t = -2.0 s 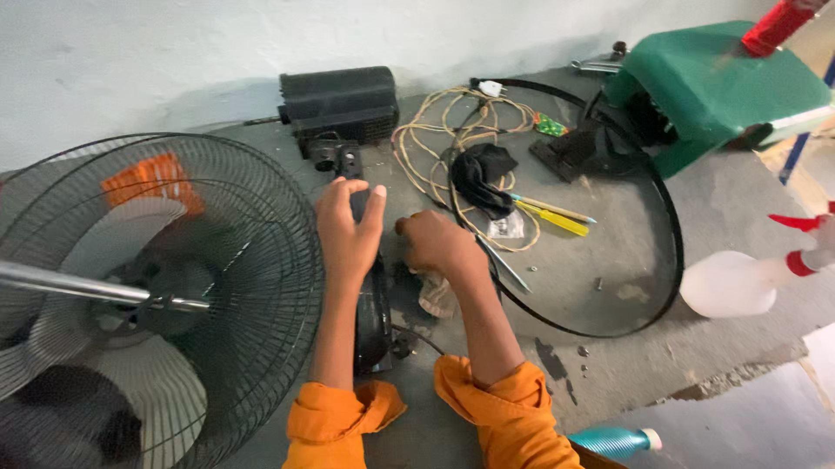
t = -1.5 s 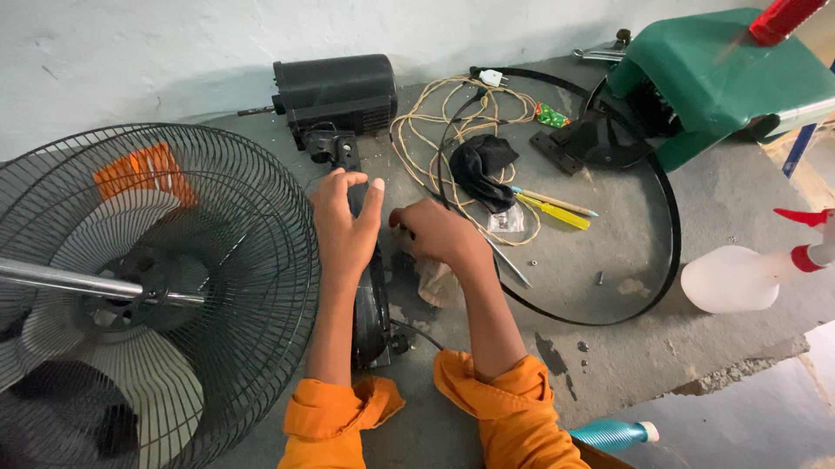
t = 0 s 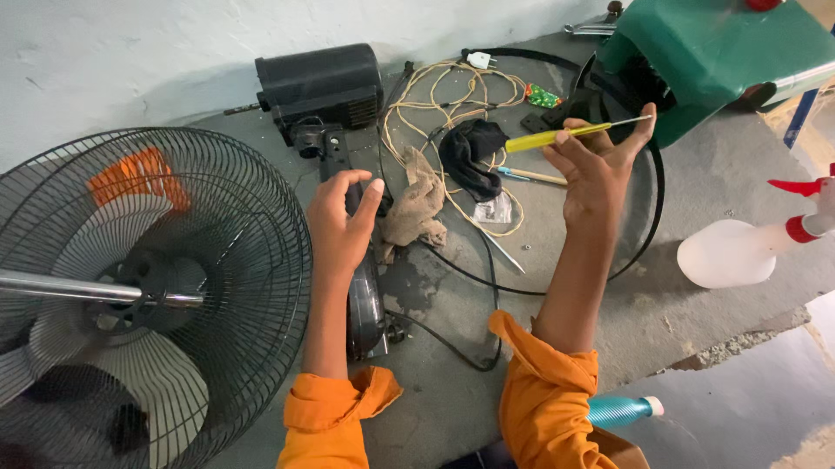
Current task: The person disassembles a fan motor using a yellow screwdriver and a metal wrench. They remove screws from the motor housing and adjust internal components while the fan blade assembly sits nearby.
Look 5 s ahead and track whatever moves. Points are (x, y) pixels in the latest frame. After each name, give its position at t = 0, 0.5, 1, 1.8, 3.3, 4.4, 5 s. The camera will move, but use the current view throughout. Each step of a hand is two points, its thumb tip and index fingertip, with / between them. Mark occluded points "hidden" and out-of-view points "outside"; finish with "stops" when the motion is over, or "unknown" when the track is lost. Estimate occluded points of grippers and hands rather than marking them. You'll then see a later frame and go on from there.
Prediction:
yellow screwdriver: (564, 134) (572, 119) (423, 175) (355, 207) (378, 189) (359, 206) (350, 216)
black fan motor with neck housing: (341, 168) (327, 170) (327, 170) (327, 170) (327, 182) (298, 166) (284, 188)
left hand: (379, 184)/(368, 176) (375, 184)/(361, 171) (346, 179)/(342, 178) (340, 179)/(344, 196) (349, 223)/(296, 182) (304, 221)/(291, 171) (303, 232)/(337, 218)
right hand: (565, 137)/(649, 113) (562, 130)/(766, 103) (423, 155)/(480, 45) (358, 175)/(354, 170) (349, 174)/(350, 165) (322, 180)/(320, 165) (315, 195)/(317, 175)

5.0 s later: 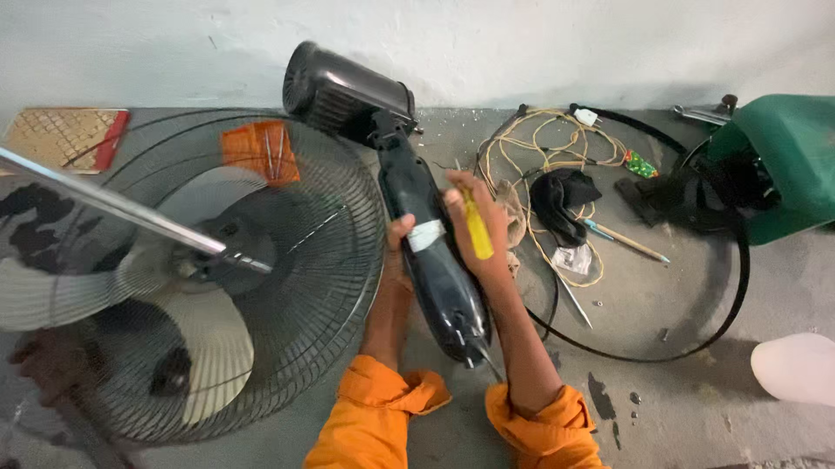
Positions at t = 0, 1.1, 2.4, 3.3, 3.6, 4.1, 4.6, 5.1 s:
yellow screwdriver: (474, 220) (512, 217) (499, 219) (482, 224) (486, 221) (489, 228) (464, 278) (466, 220)
black fan motor with neck housing: (407, 179) (456, 173) (449, 174) (420, 177) (414, 176) (417, 171) (431, 219) (424, 170)
left hand: (411, 222)/(439, 219) (468, 220)/(468, 198) (442, 221)/(452, 200) (419, 219)/(444, 215) (410, 209)/(441, 204) (416, 198)/(397, 181) (421, 238)/(416, 220) outside/(755, 395)
right hand: (448, 193)/(450, 176) (481, 195)/(488, 175) (454, 204)/(476, 179) (440, 218)/(451, 184) (442, 215)/(449, 185) (451, 252)/(459, 188) (445, 281)/(468, 221) (441, 240)/(465, 186)

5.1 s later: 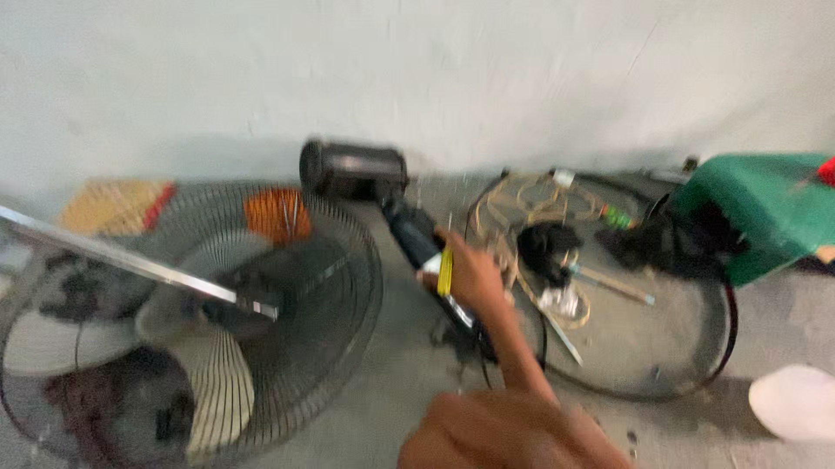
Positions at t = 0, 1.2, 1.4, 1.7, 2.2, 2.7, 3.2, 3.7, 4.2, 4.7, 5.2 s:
yellow screwdriver: (446, 264) (457, 255) (440, 259) (471, 259) (504, 247) (453, 242) (427, 269) (422, 284) (435, 289) (433, 285) (426, 287)
right hand: (425, 283)/(444, 236) (426, 274)/(446, 222) (411, 276)/(429, 224) (447, 247)/(459, 227) (466, 258)/(465, 256) (443, 269)/(464, 266) (441, 280)/(445, 269) (445, 288)/(442, 275) (450, 287)/(458, 277) stops

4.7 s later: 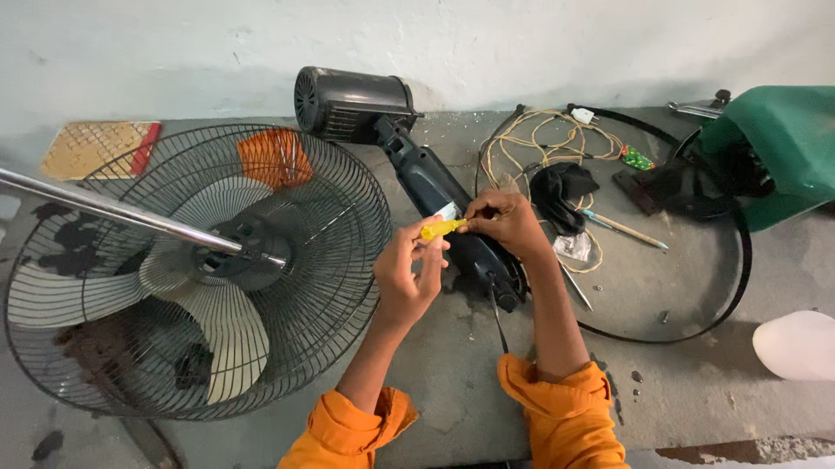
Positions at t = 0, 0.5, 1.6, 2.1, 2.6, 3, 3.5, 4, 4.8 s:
yellow screwdriver: (445, 228) (437, 230) (448, 226) (432, 225) (428, 228) (425, 232) (428, 226) (430, 217) (524, 259)
left hand: (439, 237)/(435, 220) (437, 234)/(424, 238) (437, 241)/(439, 214) (430, 238)/(424, 215) (434, 239)/(424, 218) (435, 234)/(422, 217) (428, 233)/(426, 217) (437, 238)/(421, 207) (460, 246)/(413, 206)
right hand: (461, 230)/(468, 220) (461, 230)/(464, 220) (450, 231)/(461, 213) (434, 229)/(434, 208) (439, 235)/(430, 222) (443, 236)/(427, 218) (436, 237)/(426, 208) (437, 227)/(428, 193) (518, 276)/(526, 252)

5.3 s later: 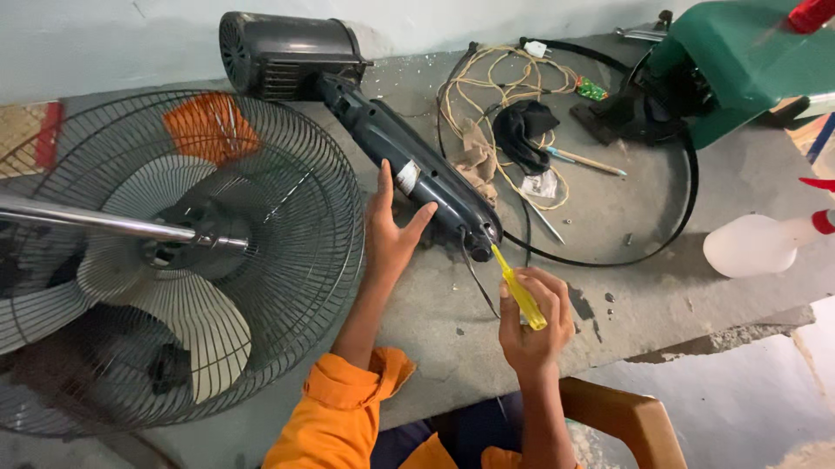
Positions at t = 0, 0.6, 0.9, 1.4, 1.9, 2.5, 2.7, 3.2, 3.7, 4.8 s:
yellow screwdriver: (517, 289) (472, 267) (467, 255) (469, 267) (450, 266) (450, 268) (447, 271) (442, 271) stops
left hand: (433, 205)/(383, 160) (451, 215)/(445, 199) (468, 239)/(467, 222) (477, 259)/(480, 230) (479, 257)/(488, 234) (481, 257)/(484, 233) (483, 254)/(483, 234) (476, 260)/(484, 240) (477, 264)/(481, 236) (477, 256)/(480, 235)
right hand: (505, 283)/(522, 278) (487, 271)/(474, 247) (477, 262)/(472, 238) (468, 265)/(468, 242) (440, 283)/(433, 271) (441, 287)/(437, 269) (425, 296)/(437, 270) (432, 295)/(432, 265) stops

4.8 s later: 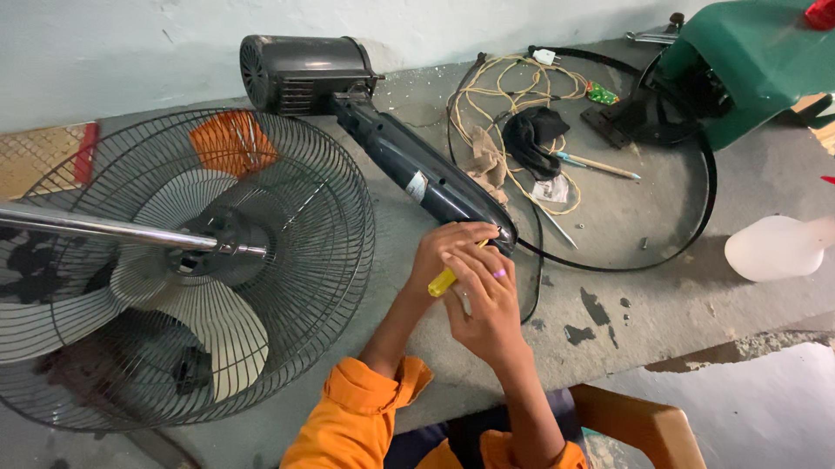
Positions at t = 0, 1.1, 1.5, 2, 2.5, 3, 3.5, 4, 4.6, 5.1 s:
yellow screwdriver: (453, 271) (416, 339) (457, 299) (476, 299) (486, 296) (480, 288) (484, 279) (474, 282) (474, 287) (473, 292)
black fan motor with neck housing: (381, 139) (385, 138) (382, 140) (388, 132) (394, 127) stops
left hand: (490, 254)/(493, 234) (482, 251)/(483, 217) (453, 222)/(404, 177) (437, 209)/(428, 199) (443, 214)/(441, 195) (475, 236)/(475, 233) (493, 248)/(495, 259) (486, 250)/(489, 255) (490, 257)/(496, 252) (491, 258)/(500, 255)
right hand: (446, 291)/(447, 259) (415, 354)/(412, 349) (449, 309)/(451, 302) (463, 293)/(465, 282) (476, 295)/(477, 277) (476, 289)/(481, 260) (481, 296)/(500, 256) (475, 306)/(462, 291) (477, 303)/(462, 288) (477, 296)/(460, 286)

